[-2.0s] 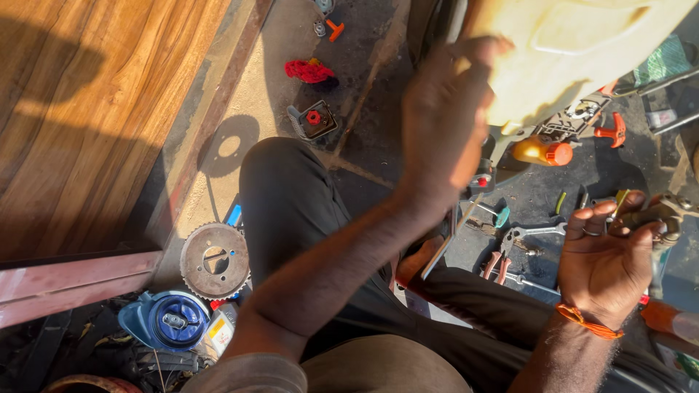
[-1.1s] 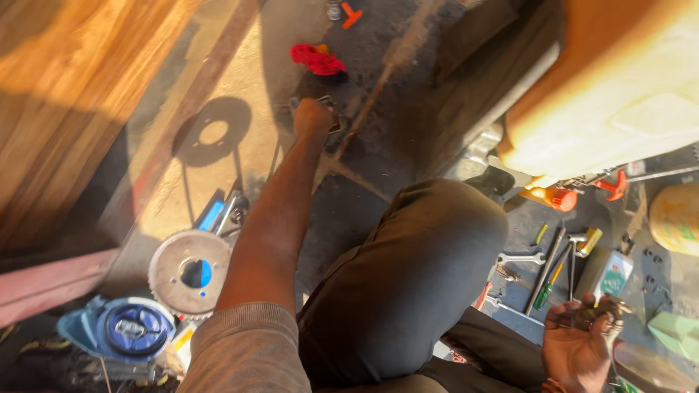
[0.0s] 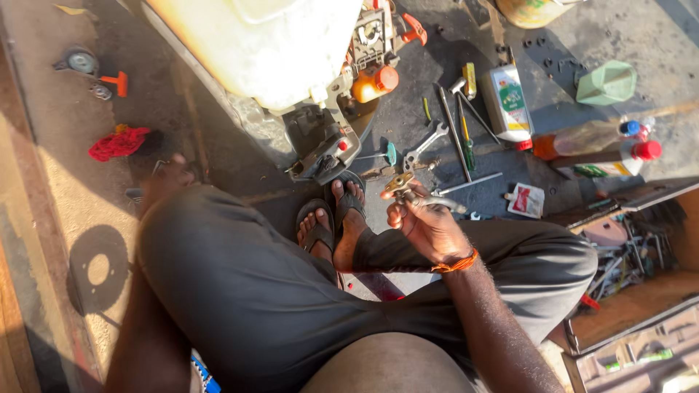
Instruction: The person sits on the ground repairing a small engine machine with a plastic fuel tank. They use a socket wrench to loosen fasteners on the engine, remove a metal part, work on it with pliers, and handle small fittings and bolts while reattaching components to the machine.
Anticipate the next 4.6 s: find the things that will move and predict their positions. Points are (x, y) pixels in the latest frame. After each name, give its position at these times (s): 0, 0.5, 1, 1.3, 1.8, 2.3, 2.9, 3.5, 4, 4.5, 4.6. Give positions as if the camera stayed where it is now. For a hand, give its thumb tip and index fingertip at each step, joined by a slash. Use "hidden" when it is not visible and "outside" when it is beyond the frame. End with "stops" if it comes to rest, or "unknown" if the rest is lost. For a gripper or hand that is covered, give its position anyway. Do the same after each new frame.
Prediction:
brass pump housing with grey hose: (406, 191) (394, 185) (381, 198) (374, 195) (372, 192) (357, 191) (350, 170) (347, 194) (342, 186) hidden hidden
pliers with pink-orange handles: (406, 197) (406, 197) (406, 197) (406, 197) (406, 197) (406, 197) (417, 178) (447, 167) (377, 203) (372, 206) (371, 205)
left hand: (171, 144)/(177, 150) (399, 220)/(383, 142) (378, 210)/(387, 172) (368, 204)/(373, 163) (360, 204)/(370, 161) (352, 199)/(362, 170) (380, 189)/(363, 169) (344, 161)/(355, 198) (316, 154)/(351, 181) (328, 154)/(337, 196) (325, 154)/(336, 195)
right hand: (414, 200)/(398, 185) (402, 192)/(378, 180) (405, 193)/(397, 182) (387, 214)/(394, 196) (374, 211)/(381, 193) (424, 144)/(433, 135) (406, 185)/(421, 178) (434, 206)/(419, 181) (385, 233)/(386, 198) (377, 238)/(380, 204) (378, 238)/(378, 204)

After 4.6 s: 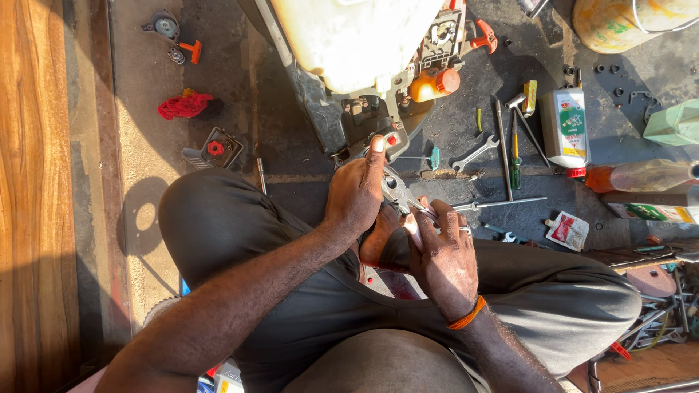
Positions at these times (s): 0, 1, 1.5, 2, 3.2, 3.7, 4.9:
brass pump housing with grey hose: hidden (353, 205) (348, 193) (350, 193) (366, 194) (363, 195) (343, 175)
pliers with pink-orange handles: (408, 204) (416, 205) (404, 200) (405, 198) (417, 195) (413, 194) (409, 189)
left hand: (375, 144)/(376, 188) (362, 146)/(372, 200) (346, 141)/(361, 185) (354, 144)/(361, 195) (371, 175)/(378, 193) (370, 178)/(375, 194) (345, 157)/(352, 169)
right hand: (410, 237)/(417, 204) (407, 244)/(401, 211) (396, 240)/(391, 208) (400, 243)/(395, 205) (413, 235)/(407, 192) (415, 235)/(404, 197) (414, 231)/(409, 207)

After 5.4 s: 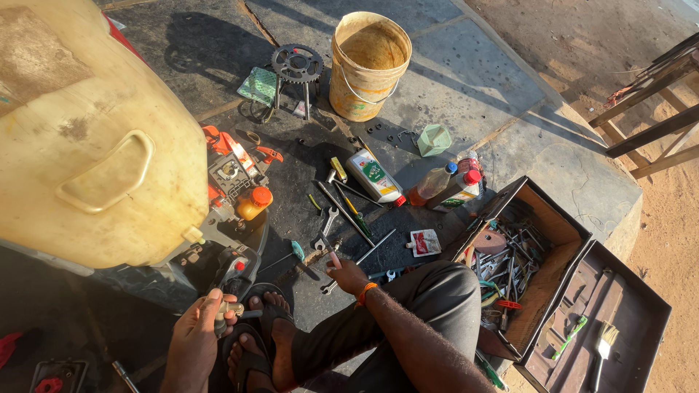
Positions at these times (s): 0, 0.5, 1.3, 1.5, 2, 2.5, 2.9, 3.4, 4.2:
brass pump housing with grey hose: (226, 312) (234, 312) (238, 327) (247, 327) (238, 318) (228, 322) (212, 303) (153, 295) (169, 280)
pliers with pink-orange handles: (330, 253) (334, 270) (331, 279) stops
left hand: (214, 292)/(234, 301) (225, 290)/(241, 302) (234, 299)/(248, 316) (241, 304)/(254, 319) (226, 298)/(245, 312) (216, 301)/(235, 310) (196, 284)/(215, 284) (126, 284)/(142, 262) (147, 277)/(170, 259)
right hand: (323, 270)/(325, 265) (340, 286)/(338, 269) (260, 300)/(245, 286) (283, 276)/(267, 280) (359, 241)/(355, 242) (294, 316)/(299, 302) (295, 338)/(325, 332) (291, 334)/(314, 327) (294, 344)/(317, 347)

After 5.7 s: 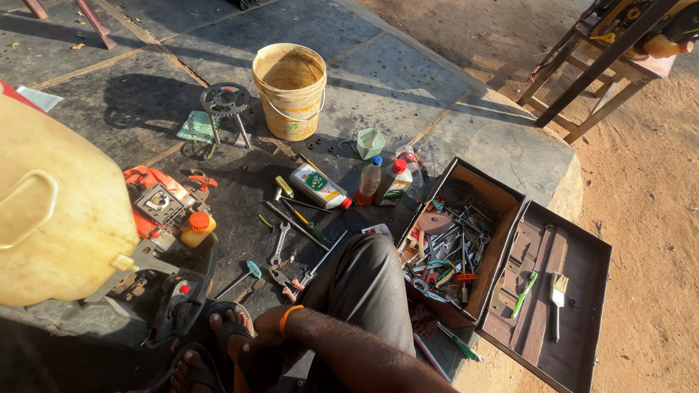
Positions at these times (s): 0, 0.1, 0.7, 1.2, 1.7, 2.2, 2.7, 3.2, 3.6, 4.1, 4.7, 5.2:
brass pump housing with grey hose: hidden hidden hidden outside outside outside outside (189, 295) (251, 295) (216, 315) (197, 283) (189, 294)
left hand: (158, 321)/(173, 314) (171, 322)/(185, 314) outside outside outside outside (48, 340)/(76, 324) (179, 285)/(206, 282) (256, 292)/(242, 297) (208, 290)/(217, 295) (166, 261)/(205, 268) (167, 272)/(204, 289)
right hand: (238, 356)/(267, 345) (228, 318)/(241, 307) (284, 183)/(254, 195) (299, 361)/(314, 345) (325, 384)/(335, 378) (284, 385)/(288, 378) (248, 349)/(251, 348) (245, 266)/(243, 272) (267, 278)/(245, 290) (251, 282)/(230, 302) (276, 323)/(272, 314) (261, 312)/(268, 315)

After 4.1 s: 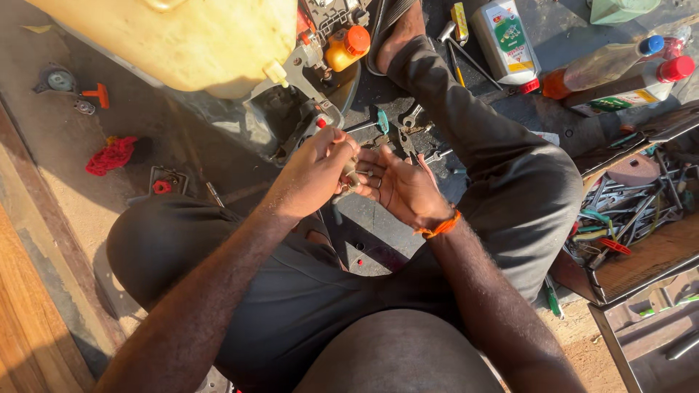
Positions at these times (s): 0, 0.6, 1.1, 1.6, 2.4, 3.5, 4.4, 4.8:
brass pump housing with grey hose: (348, 175) (352, 143) (352, 165) (373, 161) (384, 136) (400, 142) (395, 153) (402, 142)
left hand: (350, 144)/(354, 152) (327, 100)/(364, 127) (341, 130)/(364, 160) (375, 117)/(376, 138) (363, 123)/(362, 125) (308, 54)/(303, 49) (319, 49)/(313, 47) (367, 88)/(360, 86)
right hand: (388, 151)/(357, 159) (379, 186)/(378, 176) (370, 169)/(373, 174) (402, 141)/(364, 159) (401, 136)/(381, 135) (397, 144)/(403, 140) (389, 156)/(398, 151) (407, 134)/(400, 143)

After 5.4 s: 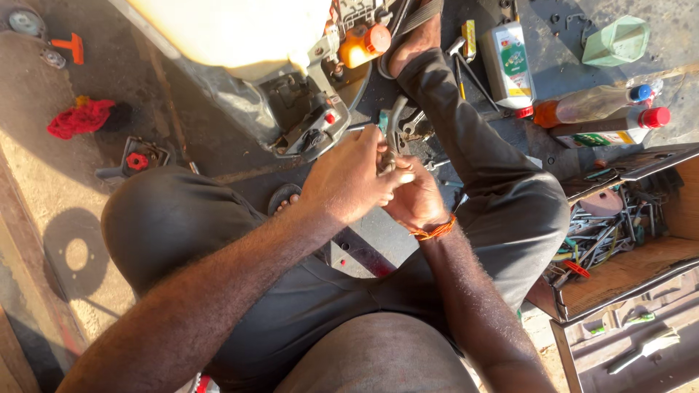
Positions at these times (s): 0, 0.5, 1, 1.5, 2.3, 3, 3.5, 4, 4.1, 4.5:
brass pump housing with grey hose: (388, 158) (345, 83) (362, 95) (365, 89) (339, 99) (290, 106) (303, 111) (300, 118) (305, 115) (310, 114)
left hand: (408, 173)/(379, 150) (357, 83)/(340, 87) (371, 94)/(360, 95) (375, 89)/(363, 90) (361, 105)/(355, 108) (277, 63)/(291, 93) (294, 77)/(305, 100) (298, 80)/(301, 96) (306, 78)/(306, 95) (313, 77)/(312, 96)
right hand: (401, 150)/(379, 149) (372, 143)/(382, 133) (348, 135)/(351, 124) (360, 163)/(363, 153) (400, 151)/(395, 151) (389, 172)/(407, 153) (388, 166)/(417, 151) (368, 165)/(367, 171) (371, 152)/(369, 158) (373, 164)/(353, 165)

